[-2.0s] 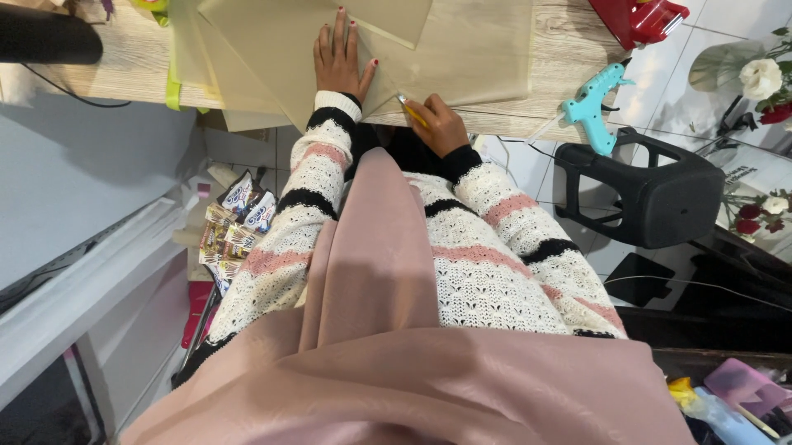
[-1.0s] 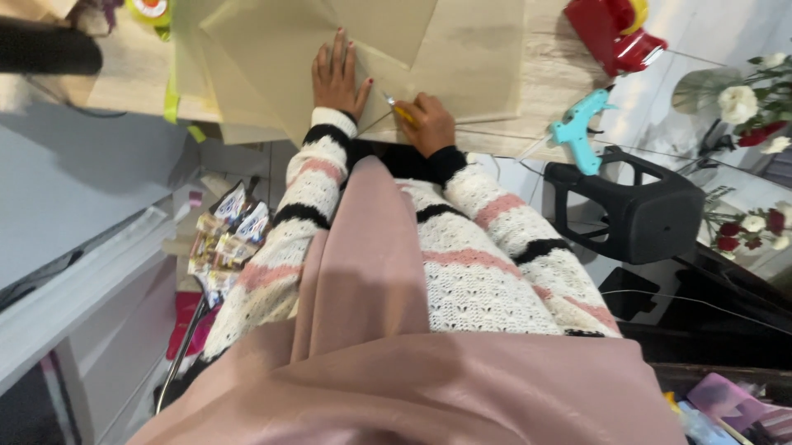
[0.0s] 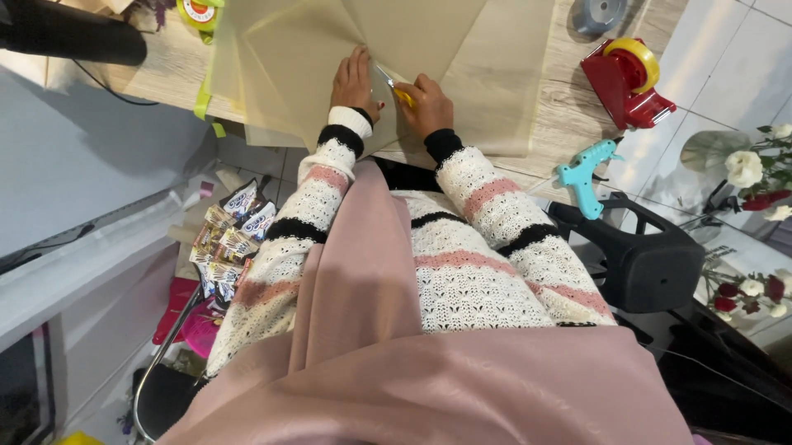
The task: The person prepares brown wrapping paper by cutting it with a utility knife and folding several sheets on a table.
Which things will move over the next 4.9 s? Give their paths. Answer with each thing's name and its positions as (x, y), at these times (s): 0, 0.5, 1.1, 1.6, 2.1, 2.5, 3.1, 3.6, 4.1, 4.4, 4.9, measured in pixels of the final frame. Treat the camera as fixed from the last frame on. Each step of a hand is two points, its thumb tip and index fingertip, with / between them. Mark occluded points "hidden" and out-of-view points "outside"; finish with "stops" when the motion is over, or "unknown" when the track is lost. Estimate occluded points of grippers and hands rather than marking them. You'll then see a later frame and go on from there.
yellow utility knife: (398, 90) (389, 69) (382, 66) (380, 64) (379, 63) (379, 62) (368, 36) (353, 23) (352, 8) (357, 4) outside
brown wrapping paper piece: (334, 68) (322, 61) (308, 68) (306, 66) (299, 68) (299, 63) (301, 67) (299, 75) (299, 62) (296, 63) (287, 63)
left hand: (381, 105)/(366, 52) (381, 112)/(357, 31) (381, 113)/(356, 28) (376, 92)/(349, 20) (377, 91)/(344, 12) (378, 91)/(339, 4) (371, 101)/(351, 14) (339, 48)/(349, 15) (339, 35)/(351, 1) (373, 98)/(345, 1) (369, 89)/(307, 8)
right hand: (399, 97)/(396, 84) (390, 73)/(386, 61) (384, 72)/(377, 58) (380, 71)/(375, 55) (379, 70)/(375, 53) (379, 65)/(373, 53) (367, 39)/(362, 25) (352, 26)/(349, 12) (357, 13)/(350, 0) (366, 13)/outside (433, 6)/outside

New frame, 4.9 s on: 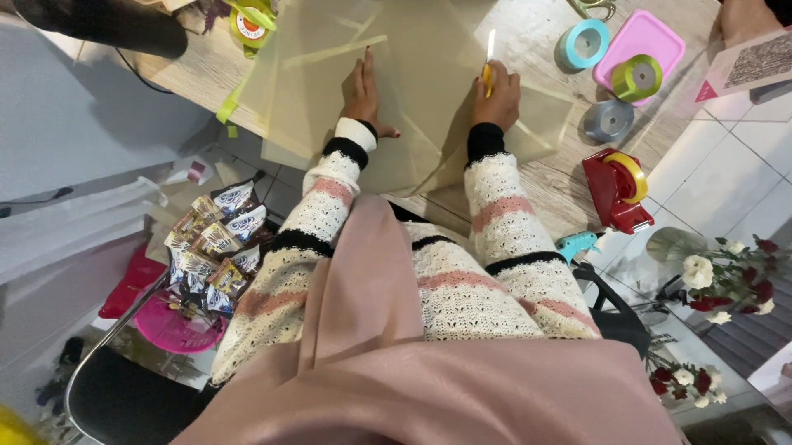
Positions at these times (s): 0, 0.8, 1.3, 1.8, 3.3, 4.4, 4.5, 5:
yellow utility knife: (489, 68) (423, 92) stops
brown wrapping paper piece: (340, 105) (330, 121) (349, 129) (342, 125) (362, 149) (386, 86) (419, 87) (420, 102)
brown wrapping paper piece: (427, 87) (413, 77) (469, 106) (516, 126) stops
snack packet bouquet: (213, 247) (213, 247) (213, 247) (213, 247) (210, 270) (206, 244) stops
left hand: (404, 137)/(366, 52) (338, 148)/(306, 121) (357, 153)/(320, 110) (351, 144)/(342, 115) (251, 310)/(239, 310) (345, 149)/(321, 122) (344, 148)/(332, 124) (347, 152)/(321, 116)
right hand: (482, 80)/(489, 63) (400, 122)/(401, 106) (501, 142)/(524, 121) (471, 145)/(477, 131) (305, 233)/(297, 237) (435, 120)/(434, 118) (462, 117)/(460, 118) (462, 124)/(457, 127)

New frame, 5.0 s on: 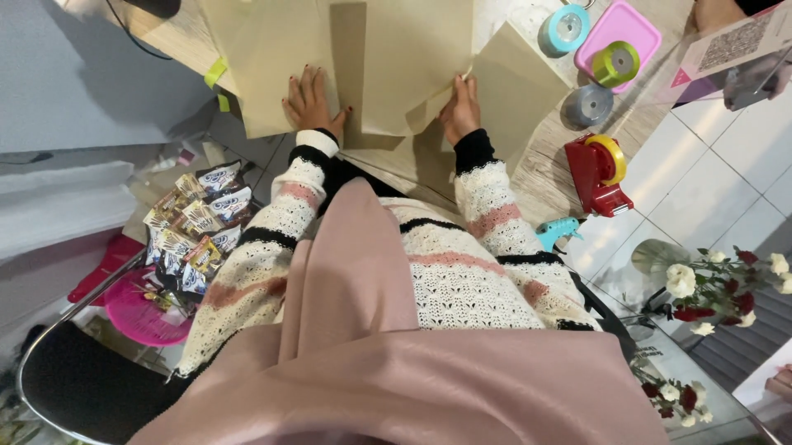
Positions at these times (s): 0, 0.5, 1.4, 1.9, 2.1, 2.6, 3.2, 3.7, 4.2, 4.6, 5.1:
brown wrapping paper piece: (417, 59) (417, 79) (433, 85) (518, 93) (507, 88) (486, 105) (486, 105) (486, 105) (486, 105) (483, 96) (476, 95)
large folded brown paper sheet: (278, 56) (278, 56) (278, 56) (330, 84) (325, 82) (333, 80) (285, 51) (285, 21) (286, 25) (288, 35) (289, 35)
left hand: (344, 109)/(320, 69) (344, 108)/(331, 73) (340, 127)/(332, 92) (387, 158)/(391, 133) (383, 171)/(386, 137) (291, 90)/(266, 73) (274, 63)/(241, 38) (278, 48)/outside (279, 55)/outside (278, 50)/outside (250, 17)/(252, 9)
right hand: (458, 75)/(452, 79) (440, 99)/(455, 80) (469, 128)/(474, 94) (530, 149)/(552, 119) (518, 147)/(543, 117) (386, 135)/(387, 97) (321, 97)/(350, 70) (325, 94)/(354, 66) (318, 71)/(350, 55) (413, 121)/(428, 113) (393, 92)/(405, 92)

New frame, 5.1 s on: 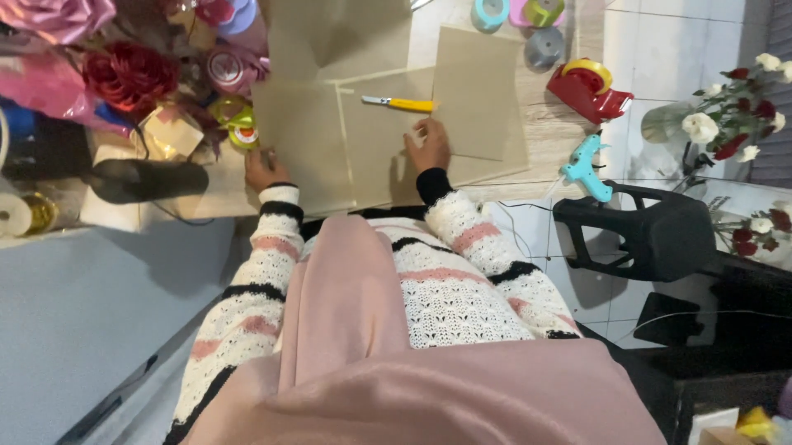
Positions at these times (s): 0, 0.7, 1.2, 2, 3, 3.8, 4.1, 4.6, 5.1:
brown wrapping paper piece: (474, 94) (318, 130) (306, 159) (306, 167) (284, 154) (264, 130) (276, 140) (287, 169) (252, 138)
large folded brown paper sheet: (303, 146) (326, 115) stops
left hand: (267, 153)/(266, 146) (277, 149)/(252, 142) (272, 155)/(265, 143) (275, 155)/(274, 153) (252, 153)/(246, 157) (218, 136)/(210, 113) (246, 162)/(225, 141) (264, 163)/(251, 139) (222, 162)/(177, 143)
right hand: (405, 134)/(416, 128) (351, 153)/(355, 138) (339, 161)/(342, 141) (349, 156)/(350, 136) (414, 123)/(417, 126) (316, 138)/(310, 117) (319, 141)/(311, 132) (304, 114)/(305, 140) (302, 113)/(298, 105)

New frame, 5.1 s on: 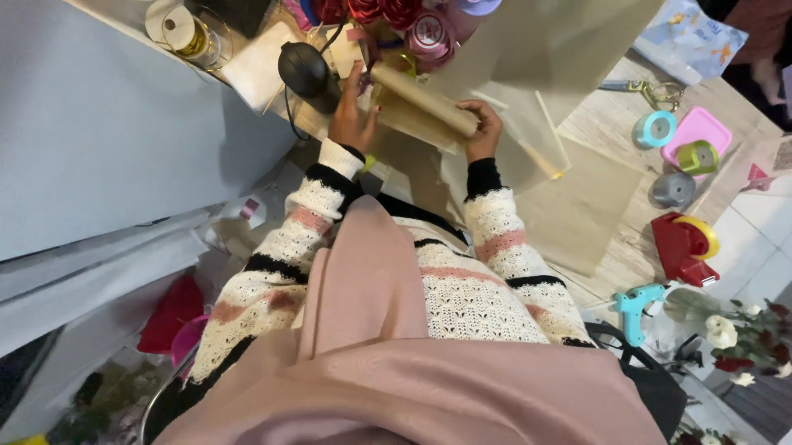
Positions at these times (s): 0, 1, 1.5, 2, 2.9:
brown wrapping paper piece: (421, 105) (355, 46) (365, 40) (351, 33) hidden
snack packet bouquet: hidden (255, 276) (255, 276) (255, 276) (290, 318)
left hand: (374, 104)/(361, 66) (378, 136)/(371, 92) (377, 145)/(368, 104) (373, 150)/(363, 112) (319, 315)/(329, 312)
right hand: (458, 111)/(463, 102) (380, 89)/(392, 74) (397, 78)/(404, 68) (397, 82)/(412, 55) (414, 258)/(410, 239)

